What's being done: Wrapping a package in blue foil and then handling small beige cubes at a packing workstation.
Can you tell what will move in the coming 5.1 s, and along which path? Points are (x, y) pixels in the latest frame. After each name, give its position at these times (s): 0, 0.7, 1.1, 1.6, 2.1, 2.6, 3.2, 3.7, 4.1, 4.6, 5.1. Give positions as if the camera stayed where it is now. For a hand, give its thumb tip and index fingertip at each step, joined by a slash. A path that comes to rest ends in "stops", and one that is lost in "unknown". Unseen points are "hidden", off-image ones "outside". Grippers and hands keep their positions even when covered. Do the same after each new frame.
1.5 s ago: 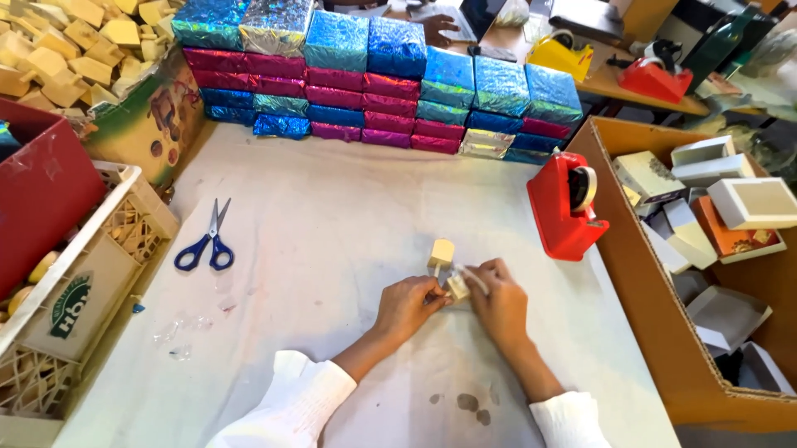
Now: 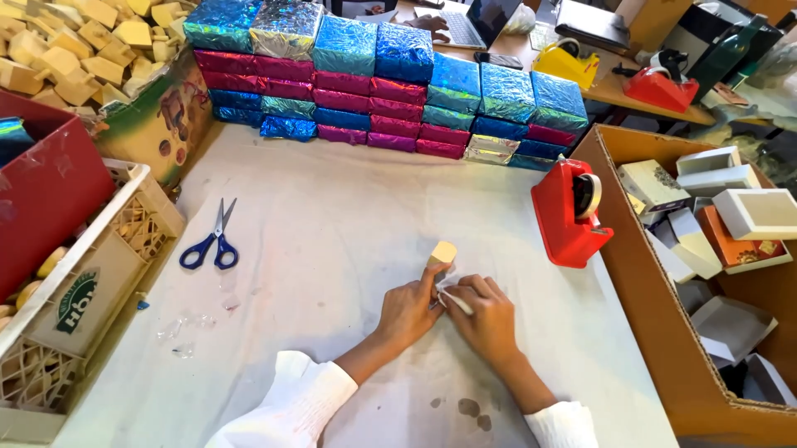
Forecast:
small white cloth: (456, 300) (475, 284) (476, 284) (466, 282) (456, 290) (459, 281) (457, 282) (476, 273) (465, 273) (466, 274) (458, 274)
right hand: (455, 294)/(456, 284) (472, 291)/(465, 276) (477, 291)/(471, 276) (472, 291)/(463, 275) (471, 295)/(462, 276) (475, 292)/(463, 272) (477, 290)/(462, 275) (488, 286)/(477, 266) (477, 290)/(466, 271) (478, 288)/(467, 270) (475, 288)/(459, 273)

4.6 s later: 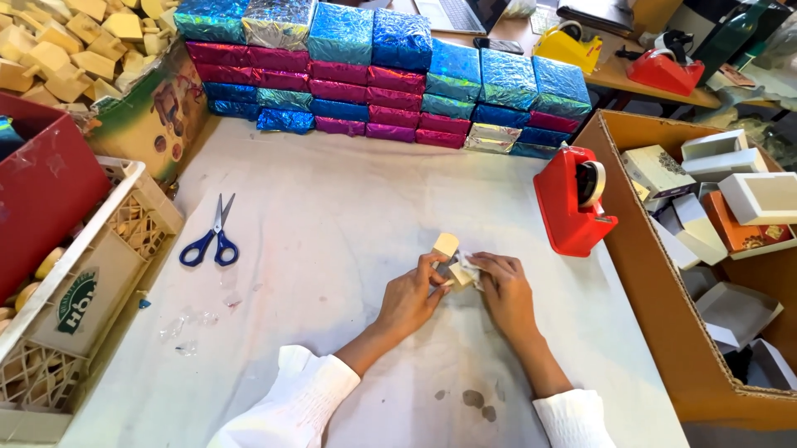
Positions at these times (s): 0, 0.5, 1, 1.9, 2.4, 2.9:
small white cloth: (470, 266) (462, 266) (451, 271) (469, 267) (468, 267) (454, 279)
right hand: (482, 279)/(470, 262) (478, 280)/(463, 265) (467, 283)/(452, 269) (485, 277)/(475, 266) (481, 282)/(470, 270) (473, 289)/(462, 278)

